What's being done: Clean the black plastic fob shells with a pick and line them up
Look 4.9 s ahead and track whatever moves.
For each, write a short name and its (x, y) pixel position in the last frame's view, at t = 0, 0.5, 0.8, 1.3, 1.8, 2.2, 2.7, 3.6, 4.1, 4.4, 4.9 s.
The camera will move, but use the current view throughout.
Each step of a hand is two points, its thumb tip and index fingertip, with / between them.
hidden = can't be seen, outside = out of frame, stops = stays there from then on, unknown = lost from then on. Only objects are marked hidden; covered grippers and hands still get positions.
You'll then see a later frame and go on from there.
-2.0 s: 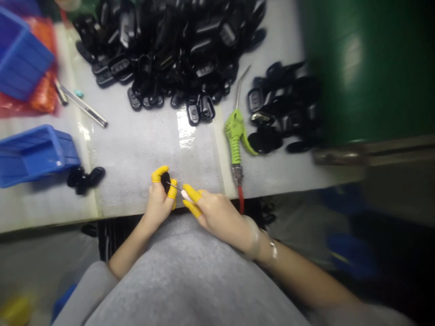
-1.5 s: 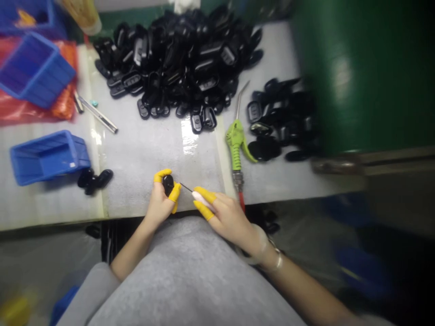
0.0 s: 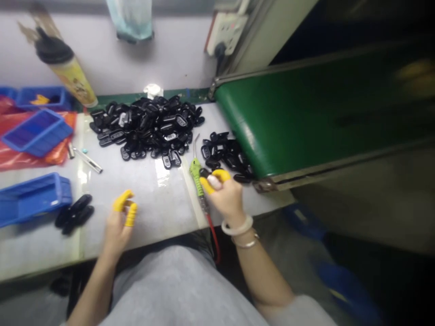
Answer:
white-handled metal pick: (214, 182) (177, 208) (170, 219) (170, 218) (166, 218) (167, 217) (166, 219) (186, 201) (232, 175) stops
black plastic fob shell: (206, 174) (150, 211) (150, 212) (153, 212) (152, 210) (152, 211) (152, 210) (96, 222) (87, 217) stops
left hand: (134, 207)/(131, 191) (159, 212)/(151, 198) (161, 213)/(154, 203) (162, 214)/(157, 203) (160, 212)/(155, 203) (160, 212)/(156, 203) (161, 211)/(155, 202) (100, 221)/(97, 213) (95, 217)/(85, 209) (125, 214)/(121, 203) (150, 215)/(152, 201)
right hand: (203, 180)/(208, 178) (174, 216)/(174, 205) (173, 225)/(171, 219) (176, 221)/(173, 219) (173, 224)/(167, 217) (174, 224)/(167, 217) (173, 226)/(166, 217) (186, 200)/(188, 197) (224, 175)/(226, 173) (224, 177)/(224, 174) (227, 178)/(229, 172)

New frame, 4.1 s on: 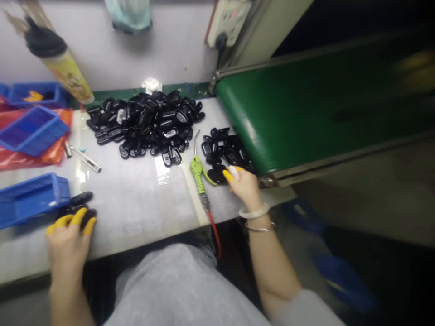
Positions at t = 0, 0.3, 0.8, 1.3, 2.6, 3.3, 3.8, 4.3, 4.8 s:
white-handled metal pick: (233, 172) (234, 172) (236, 174) (178, 217) (166, 214) (168, 216) (169, 216) (168, 219) (188, 207)
black plastic fob shell: hidden hidden (226, 169) (150, 217) (148, 208) (149, 208) (149, 208) (150, 209) (138, 214)
left hand: (95, 217)/(85, 209) (126, 213)/(121, 202) (152, 215)/(153, 200) (154, 214)/(151, 197) (159, 210)/(151, 200) (157, 209)/(152, 201) (159, 210)/(152, 200) (160, 212)/(153, 200) (144, 213)/(141, 203)
right hand: (225, 172)/(227, 170) (225, 175)/(225, 171) (230, 175)/(231, 169) (169, 223)/(167, 211) (177, 220)/(175, 223) (174, 222)/(166, 218) (173, 222)/(170, 223) (174, 226)/(175, 230) (186, 211)/(182, 198)

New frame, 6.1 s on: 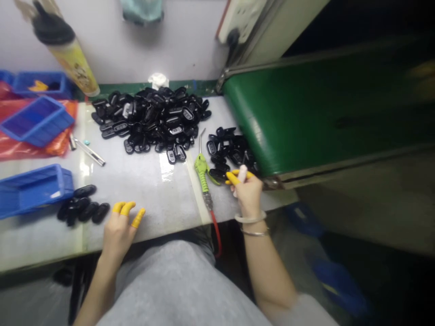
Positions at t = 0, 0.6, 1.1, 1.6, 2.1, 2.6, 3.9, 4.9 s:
white-handled metal pick: (242, 174) (209, 206) (174, 213) (169, 215) (181, 203) (170, 213) (168, 217) (166, 216)
black plastic fob shell: (232, 181) (192, 189) (155, 211) (153, 216) (145, 215) (144, 206) (148, 207) (150, 205)
left hand: (140, 211)/(133, 203) (163, 208)/(163, 191) (160, 209)/(159, 199) (166, 222)/(162, 197) (149, 201)/(151, 193) (154, 207)/(149, 193) (158, 206)/(154, 200) (159, 206)/(154, 199)
right hand: (226, 173)/(229, 173) (202, 200)/(203, 191) (166, 216)/(164, 210) (162, 218)/(154, 213) (174, 210)/(173, 198) (171, 219)/(169, 206) (174, 223)/(174, 221) (166, 218)/(167, 227)

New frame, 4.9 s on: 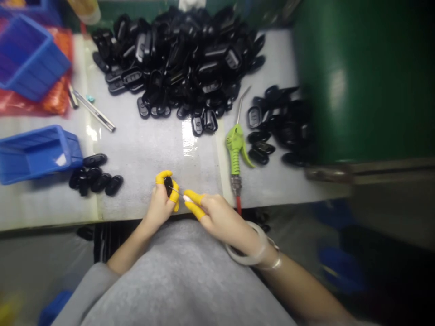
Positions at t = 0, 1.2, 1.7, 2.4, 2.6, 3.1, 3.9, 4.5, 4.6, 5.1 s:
white-handled metal pick: (187, 198) (186, 194) (207, 186) (268, 164) (269, 159) (198, 195) (193, 194) (197, 199) stops
black plastic fob shell: (169, 186) (166, 186) (166, 185) (117, 164) (116, 164) (110, 164) stops
black plastic fob shell: hidden hidden (258, 156) (258, 156) (256, 155) (194, 178) (179, 193) (174, 189) stops
left hand: (178, 186)/(173, 177) (178, 186)/(171, 177) (176, 184)/(170, 176) (126, 164)/(117, 154) (118, 165)/(113, 157) (196, 190)/(184, 162) (191, 207)/(185, 183) (184, 193)/(178, 178) stops
right hand: (188, 201)/(187, 209) (193, 201)/(192, 202) (209, 194)/(207, 180) (261, 162)/(264, 162) (262, 157)/(264, 154) (200, 195)/(197, 187) (182, 198)/(183, 201) (200, 203)/(202, 201) (200, 202)/(202, 202) (196, 202)/(200, 205)

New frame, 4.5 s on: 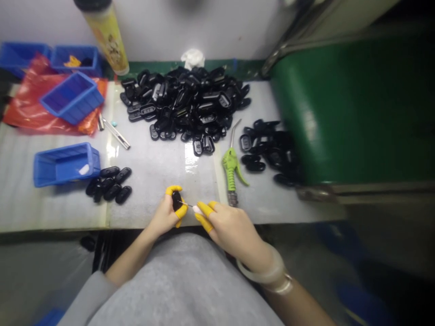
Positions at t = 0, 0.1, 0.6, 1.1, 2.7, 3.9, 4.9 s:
white-handled metal pick: (196, 209) (197, 210) (195, 210) (193, 208) (195, 210) (247, 188) (256, 172)
black plastic fob shell: (177, 200) (177, 200) (176, 200) (176, 199) (175, 198) (134, 182) (132, 179)
left hand: (186, 204)/(181, 191) (186, 205)/(181, 191) (185, 204)/(180, 192) (184, 203)/(180, 191) (185, 202)/(179, 189) (141, 178)/(132, 168) (137, 178)/(130, 170)
right hand: (199, 211)/(201, 212) (199, 211)/(202, 212) (196, 212)/(200, 216) (194, 212)/(197, 215) (196, 212)/(198, 210) (238, 185)/(244, 175) (247, 171)/(253, 171)

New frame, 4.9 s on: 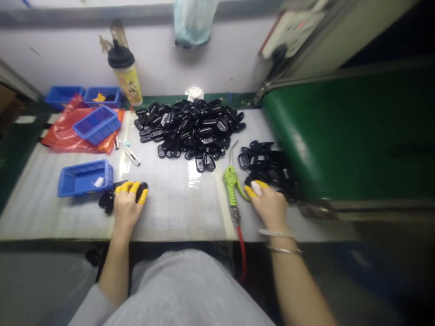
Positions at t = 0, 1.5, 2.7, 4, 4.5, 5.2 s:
white-handled metal pick: (256, 188) (204, 220) (199, 218) (207, 217) (246, 210) (280, 198)
black plastic fob shell: (253, 182) (185, 208) (184, 207) (183, 207) (133, 218) hidden
left hand: (146, 190)/(140, 183) (192, 212)/(188, 199) (190, 209)/(186, 199) (191, 210)/(186, 198) (141, 217)/(137, 210) unknown
right hand: (248, 188)/(254, 188) (209, 226)/(206, 223) (207, 229)/(200, 224) (209, 223)/(203, 212) (248, 211)/(245, 205) (274, 196)/(278, 191)

